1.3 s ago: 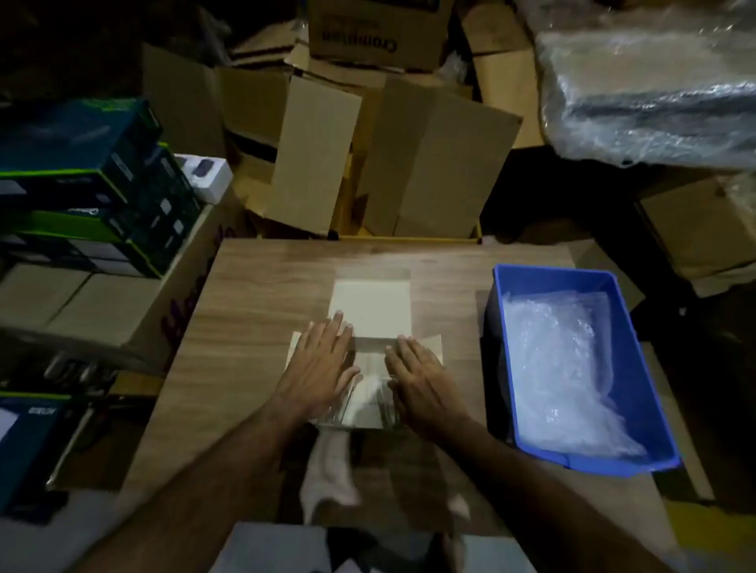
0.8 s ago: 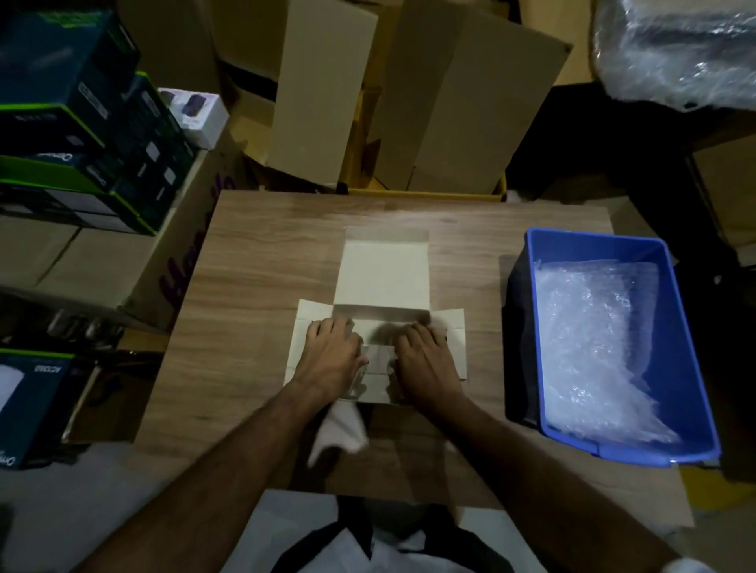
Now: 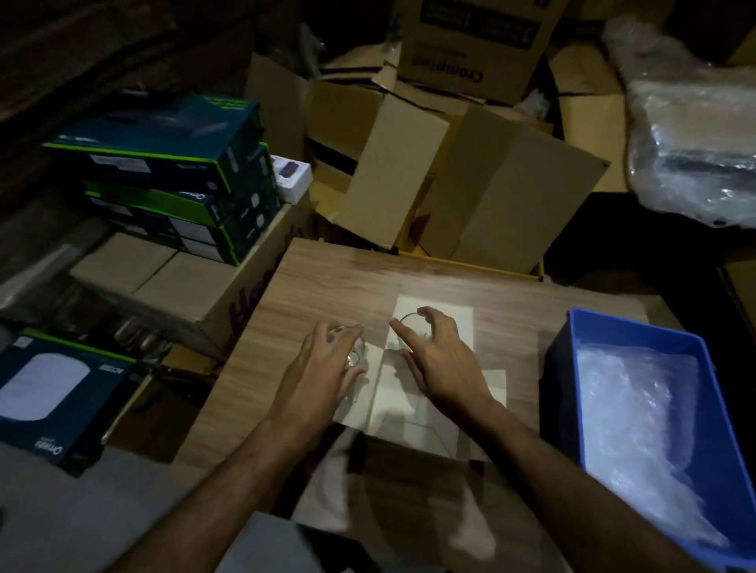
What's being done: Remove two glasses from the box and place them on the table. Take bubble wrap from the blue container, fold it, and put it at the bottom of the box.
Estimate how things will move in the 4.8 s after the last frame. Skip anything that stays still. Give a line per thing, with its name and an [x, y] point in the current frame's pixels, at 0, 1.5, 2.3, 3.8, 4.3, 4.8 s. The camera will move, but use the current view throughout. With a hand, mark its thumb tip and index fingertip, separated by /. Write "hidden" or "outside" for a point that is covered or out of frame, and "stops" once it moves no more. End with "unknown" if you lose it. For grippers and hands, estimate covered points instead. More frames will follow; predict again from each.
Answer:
clear drinking glass: [347, 347] hidden [278, 368] stops
clear drinking glass: [413, 331] [328, 338] stops
bubble wrap sheet: [640, 431] [640, 431] [640, 431] [646, 392] [513, 347] [444, 372]
left hand: [362, 367]/[361, 325] [320, 357]/[307, 320] [622, 445]/[615, 386] [593, 368]/[614, 357] [454, 320]/[465, 331] [401, 309]/[410, 319]
right hand: [402, 349]/[398, 317] [358, 341]/[365, 310] [625, 474]/[651, 436] [652, 434]/[671, 391] [564, 372]/[558, 360] [492, 387]/[504, 367]

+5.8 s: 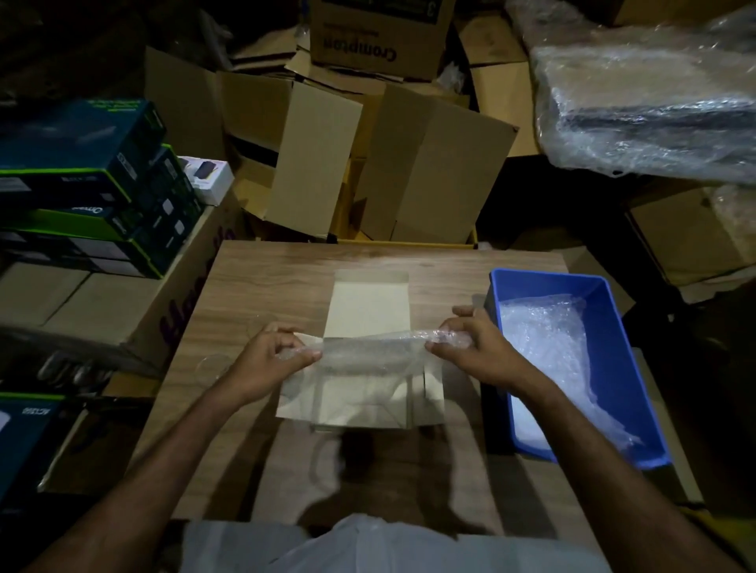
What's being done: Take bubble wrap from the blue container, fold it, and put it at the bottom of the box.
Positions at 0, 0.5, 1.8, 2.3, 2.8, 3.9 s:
bubble wrap sheet: [369, 372] [396, 345] [368, 373] [361, 390] [363, 393] [365, 386]
left hand: [319, 354]/[311, 361] [374, 351]/[377, 346] [349, 364]/[335, 331] [360, 377]/[355, 363] [344, 399]/[350, 362] [531, 383]/[521, 346]
right hand: [428, 344]/[437, 346] [435, 296]/[401, 309] [374, 380]/[409, 328] [378, 397]/[375, 367] [380, 402]/[377, 380] [541, 410]/[557, 368]

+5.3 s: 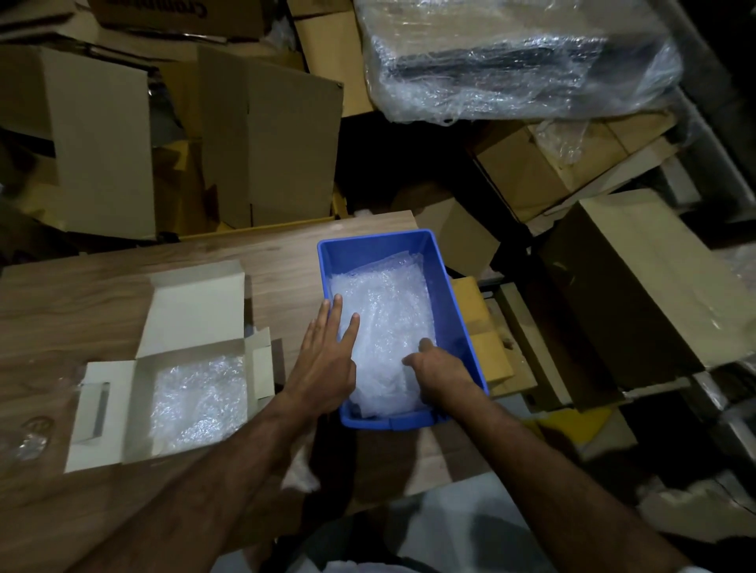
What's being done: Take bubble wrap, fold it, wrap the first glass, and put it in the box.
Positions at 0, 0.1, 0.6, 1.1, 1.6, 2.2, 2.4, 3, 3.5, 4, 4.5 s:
bubble wrap sheet: [385, 331] [385, 330] [384, 329] [385, 328] [385, 328] [386, 333] [384, 332] [386, 329] [382, 352] [201, 348] [93, 397]
left hand: [347, 358]/[354, 307] [346, 360]/[354, 307] [345, 360]/[354, 307] [347, 358]/[353, 305] [354, 353]/[351, 309] [348, 357]/[352, 311] [347, 357]/[349, 311] [365, 363]/[354, 301] [356, 343]/[366, 306] [134, 316]/[166, 294] [59, 334]/[95, 347]
right hand: [429, 381]/[408, 360] [427, 381]/[402, 359] [417, 406]/[400, 363] [410, 355]/[401, 351] [406, 377]/[410, 373] [410, 391]/[403, 381] [405, 365]/[404, 365] [405, 378]/[398, 345] [407, 368]/[410, 326] [282, 321]/[272, 283] [137, 340]/[155, 344]

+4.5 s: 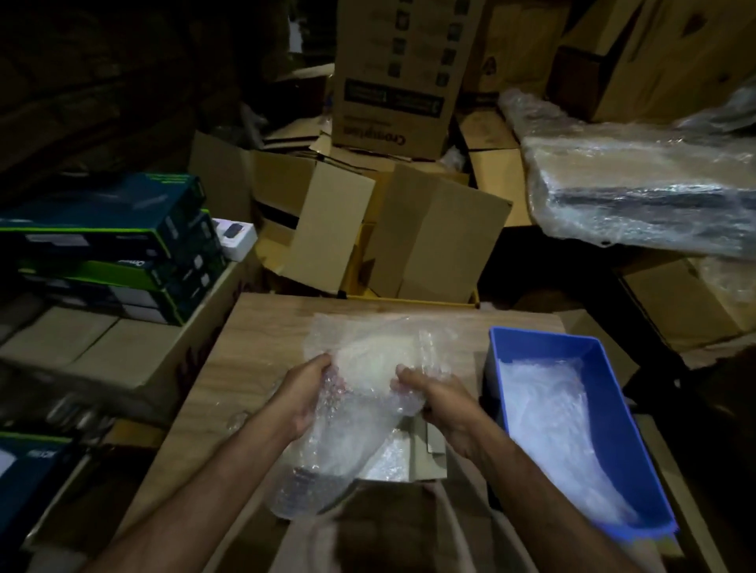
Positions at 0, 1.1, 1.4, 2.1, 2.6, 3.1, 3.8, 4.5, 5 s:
bubble wrap sheet: [354, 408] [373, 407] [389, 415] [374, 430] [365, 431] [366, 437] [368, 440] [368, 449] [368, 452]
left hand: [331, 354]/[344, 370] [334, 390]/[336, 382] [353, 391]/[335, 369] [351, 439]/[338, 379] [345, 445]/[332, 384] [343, 422]/[336, 385] [364, 452]/[340, 392] [343, 443]/[356, 406] [350, 444]/[357, 410]
right hand: [396, 373]/[395, 379] [406, 400]/[420, 394] [421, 363]/[424, 377] [403, 432]/[404, 402] [386, 451]/[395, 398] [395, 420]/[395, 404] [389, 454]/[400, 406] [390, 441]/[396, 414] [387, 450]/[385, 415]

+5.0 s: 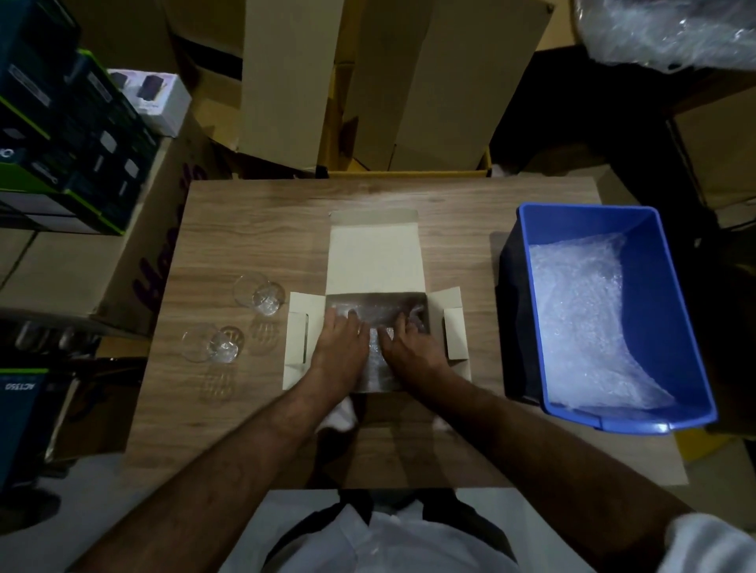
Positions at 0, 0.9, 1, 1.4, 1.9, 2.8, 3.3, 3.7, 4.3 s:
bubble wrap sheet: [374, 348] [379, 341] [383, 344] [354, 341] stops
bubble wrap sheet: [586, 325] [586, 325] [586, 325] [586, 325] [586, 325] [596, 317] [602, 321] [591, 316] [652, 341]
left hand: [356, 353]/[358, 315] [366, 360]/[364, 319] [374, 359]/[370, 318] [441, 344]/[430, 304] [589, 345]/[574, 289] [540, 336]/[563, 282] [537, 337]/[560, 285] [539, 338]/[560, 284] [648, 302]/[655, 277]
right hand: [397, 355]/[391, 318] [408, 357]/[398, 321] [416, 360]/[407, 319] [485, 363]/[484, 322] [592, 401]/[594, 340] [576, 394]/[561, 347] [574, 365]/[569, 365] [567, 383]/[561, 350] [683, 351]/[698, 292]

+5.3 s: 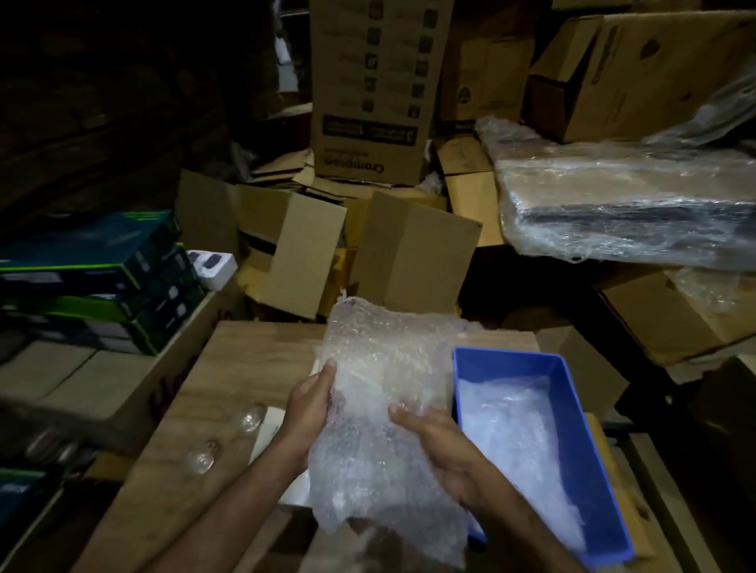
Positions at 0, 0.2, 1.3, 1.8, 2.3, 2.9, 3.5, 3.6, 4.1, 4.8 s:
bubble wrap sheet: [384, 419] [358, 432] [310, 428] [309, 413] [304, 434] [309, 459] [303, 439] [302, 441] [271, 466] [228, 443]
left hand: [335, 359]/[345, 387] [316, 389]/[298, 369] [283, 411]/[281, 397] [291, 407]/[287, 371] [288, 458]/[293, 400] [281, 471]/[299, 436] [286, 436]/[287, 431] [282, 443]/[286, 419] [270, 467]/[274, 435] [229, 449]/[232, 439]
right hand: [384, 409]/[380, 409] [394, 401]/[406, 384] [346, 427]/[353, 406] [332, 412]/[327, 408] [327, 454]/[335, 404] [324, 427]/[338, 407] [320, 438]/[322, 422] [323, 441]/[326, 420] [294, 446]/[292, 456] [261, 455]/[246, 440]

